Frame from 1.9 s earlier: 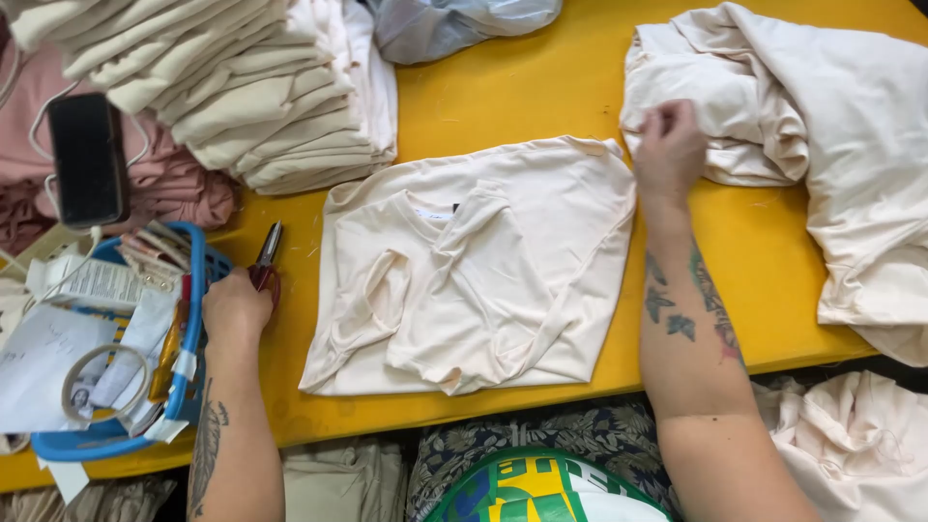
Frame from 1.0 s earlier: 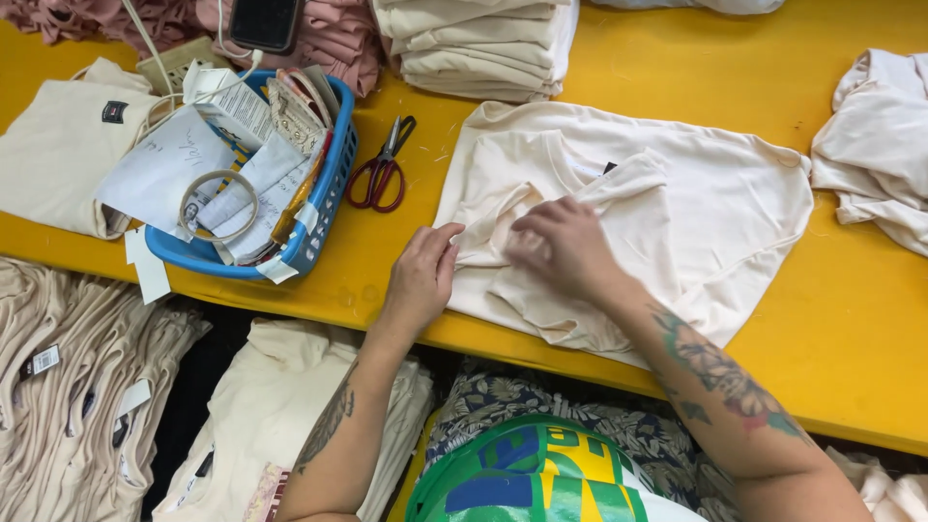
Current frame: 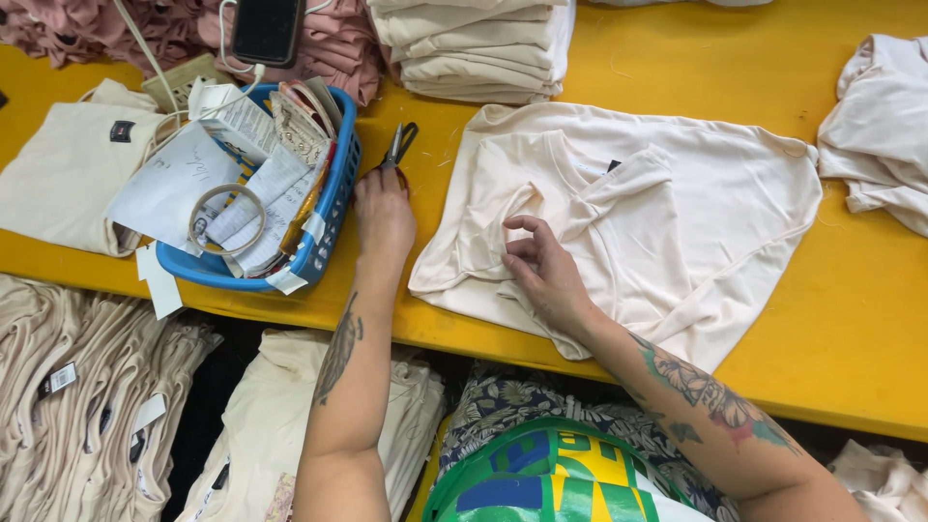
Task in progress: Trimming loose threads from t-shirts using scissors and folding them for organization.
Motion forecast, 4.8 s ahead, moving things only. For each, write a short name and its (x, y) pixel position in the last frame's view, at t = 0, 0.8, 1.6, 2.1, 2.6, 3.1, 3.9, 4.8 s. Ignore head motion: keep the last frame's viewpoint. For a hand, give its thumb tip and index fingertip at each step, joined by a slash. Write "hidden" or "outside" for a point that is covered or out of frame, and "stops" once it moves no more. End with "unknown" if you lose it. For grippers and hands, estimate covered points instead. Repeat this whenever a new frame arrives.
black thread snips: (402, 142) (427, 173) (479, 247) (495, 258) (467, 224) (522, 110) hidden (518, 149)
red-handled scissors: (390, 162) (426, 201) (424, 194) stops
left hand: (398, 189)/(393, 172) (413, 176)/(418, 170) (468, 264)/(476, 229) (476, 272)/(491, 247) (483, 232)/(476, 206) (526, 119)/(517, 107) (525, 131)/(519, 135) (522, 175)/(533, 165)
right hand: (507, 263)/(506, 225) (509, 258)/(510, 227) (505, 256)/(510, 218) (506, 258)/(510, 222) (492, 272)/(493, 234) (559, 125)/(569, 119) (573, 112)/(556, 127) (742, 225)/(753, 196)

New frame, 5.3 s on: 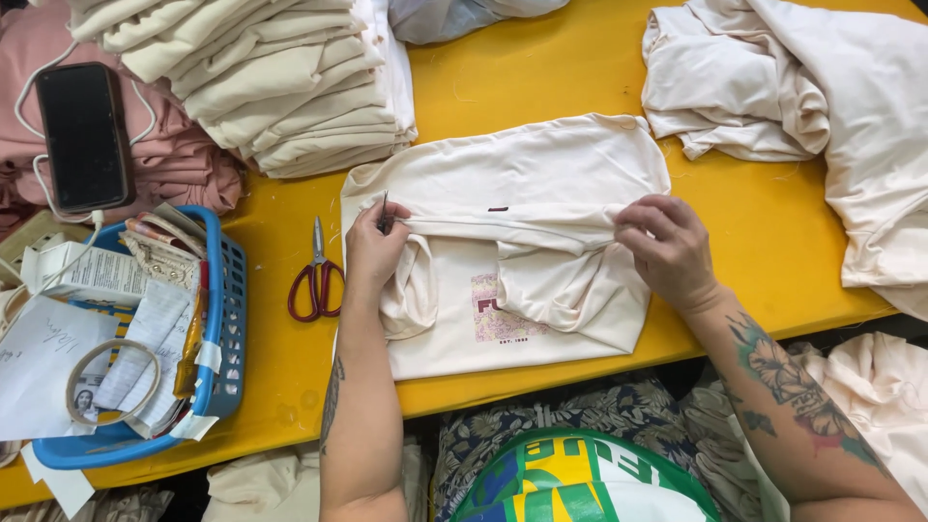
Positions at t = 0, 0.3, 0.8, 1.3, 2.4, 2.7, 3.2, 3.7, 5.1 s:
cream t-shirt with pink print: (500, 246) (503, 243) (501, 244) (502, 248) (501, 245) (500, 244) (493, 247) (491, 274) (470, 288)
black thread snips: (384, 216) (386, 217) (391, 217) (562, 263) (559, 256) (569, 253) (523, 236) (503, 264) (480, 354)
left hand: (397, 227)/(406, 216) (398, 229)/(406, 219) (405, 230)/(406, 213) (561, 271)/(567, 247) (558, 263)/(565, 242) (565, 261)/(575, 244) (538, 233)/(537, 219) (536, 249)/(531, 247) (522, 365)/(508, 318)
right hand: (627, 219)/(618, 238) (624, 234)/(618, 246) (592, 253)/(599, 234) (582, 255)/(584, 241) (581, 252)/(583, 243) (579, 253)/(583, 244) (621, 134)/(634, 119) (550, 227)/(549, 236) (542, 278)/(537, 293)

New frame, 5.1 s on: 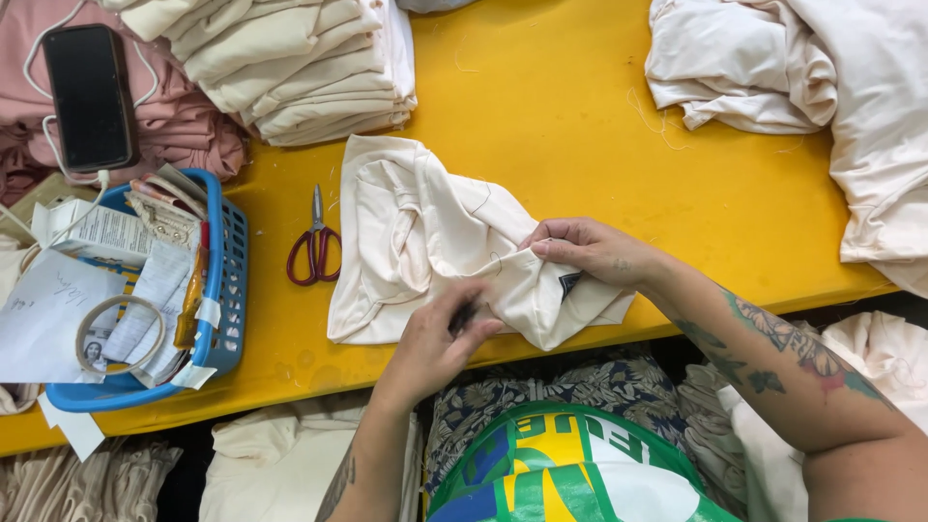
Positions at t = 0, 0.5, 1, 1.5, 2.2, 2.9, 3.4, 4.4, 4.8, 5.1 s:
cream t-shirt with pink print: (457, 254) (457, 250) (450, 253) (448, 253) (451, 253) (450, 255) (450, 256) (497, 224) (501, 234) (496, 244)
black thread snips: (463, 316) (490, 313) (523, 349) (524, 318) (544, 304) (541, 306) (539, 308) (343, 174) (332, 171) (316, 194)
left hand: (502, 327)/(491, 283) (494, 292)/(494, 295) (525, 317)/(521, 324) (545, 327)/(533, 296) (539, 309)/(548, 268) (536, 311)/(546, 271) (534, 314)/(543, 272) (350, 167)/(345, 153) (357, 154)/(345, 162) (350, 187)/(351, 181)
right hand: (527, 245)/(522, 261) (553, 265)/(568, 275) (574, 280)/(562, 276) (560, 288)/(552, 270) (550, 293)/(558, 285) (549, 293)/(557, 284) (545, 297)/(556, 287) (472, 134)/(466, 115) (410, 188)/(409, 181) (402, 205)/(391, 172)

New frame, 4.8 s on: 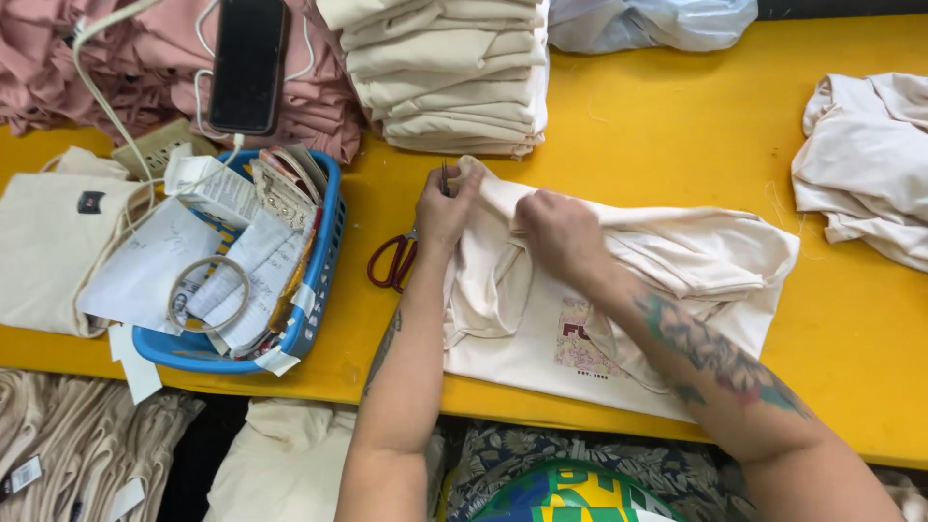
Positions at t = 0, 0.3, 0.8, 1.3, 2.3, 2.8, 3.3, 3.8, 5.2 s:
cream t-shirt with pink print: (602, 290) (606, 304) (614, 313) (632, 320) (644, 313) (642, 313) (641, 312) (644, 315) (611, 312)
black thread snips: (445, 181) (433, 204) (427, 269) (496, 336) (485, 325) (486, 327) (499, 327) (495, 329) (457, 280)
left hand: (478, 172)/(458, 174) (469, 206)/(468, 198) (474, 258)/(476, 268) (517, 315)/(508, 301) (469, 335)/(488, 302) (474, 339)/(487, 303) (481, 340)/(503, 309) (485, 339)/(501, 306) (484, 285)/(472, 264)
right hand: (521, 220)/(524, 213) (524, 240)/(524, 205) (547, 202)/(537, 215) (522, 268)/(541, 268) (521, 277)/(505, 250) (520, 283)/(500, 256) (512, 290)/(494, 257) (510, 291)/(492, 253) (741, 344)/(757, 321)

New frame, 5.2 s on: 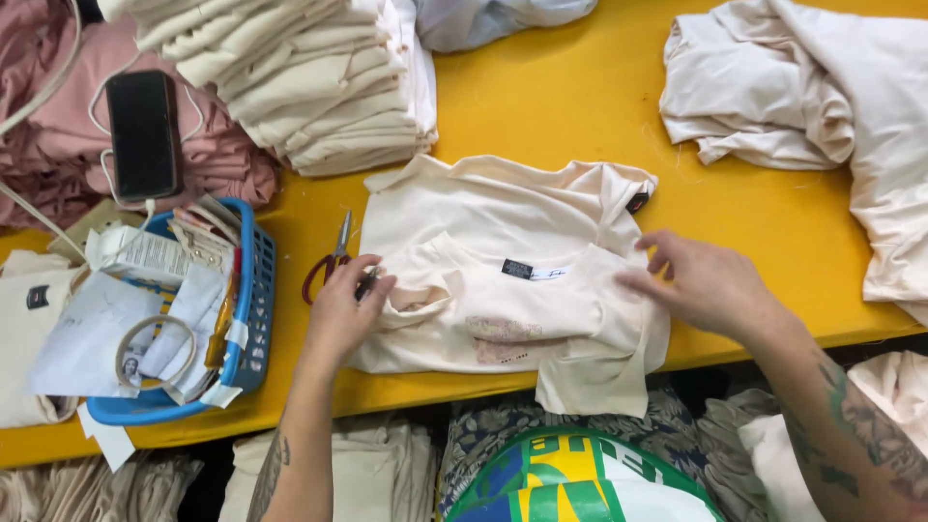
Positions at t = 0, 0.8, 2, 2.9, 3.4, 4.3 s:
black thread snips: (367, 281) (580, 307) (552, 318) (523, 311) (523, 310) (572, 292)
left hand: (390, 280)/(382, 264) (573, 290)/(583, 283) (591, 302)/(594, 297) (560, 304)/(563, 301) (560, 307)/(561, 301) (563, 303)/(573, 265)
right hand: (616, 275)/(638, 252) (608, 215)/(604, 212) (601, 281)/(592, 280) (584, 287)/(577, 289) (575, 289)/(570, 292) (595, 273)/(583, 280)

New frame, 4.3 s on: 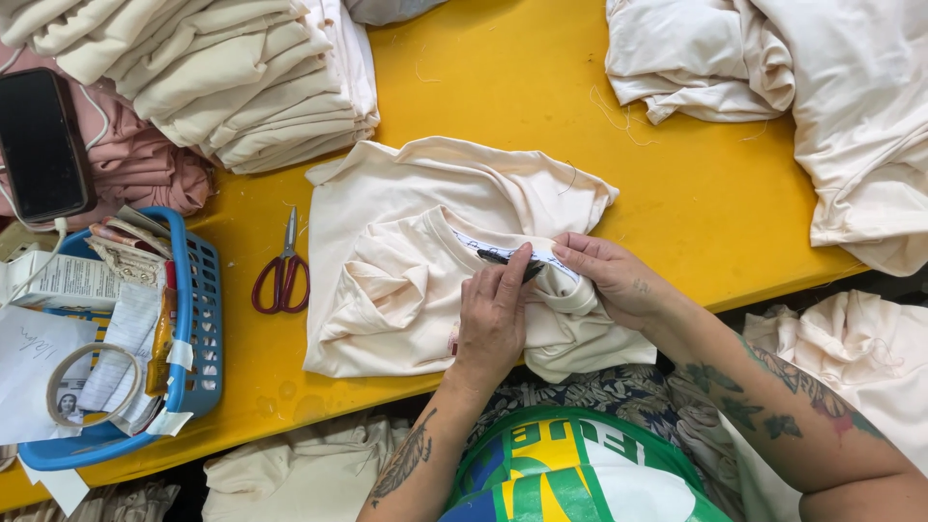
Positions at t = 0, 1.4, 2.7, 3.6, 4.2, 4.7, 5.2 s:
black thread snips: (529, 271) (534, 276) (526, 278) (525, 279) (413, 227) (348, 251) (353, 260)
left hand: (522, 282)/(527, 243) (530, 290)/(536, 246) (530, 290)/(524, 262) (527, 291)/(533, 266) (415, 227)/(418, 219) (382, 240)/(387, 238) (390, 254)/(396, 258)
right hand: (551, 248)/(540, 257) (550, 254)/(542, 264) (552, 251)/(540, 260) (547, 258)/(537, 267) (539, 290)/(539, 272) (565, 198)/(567, 198) (562, 192)/(567, 194)

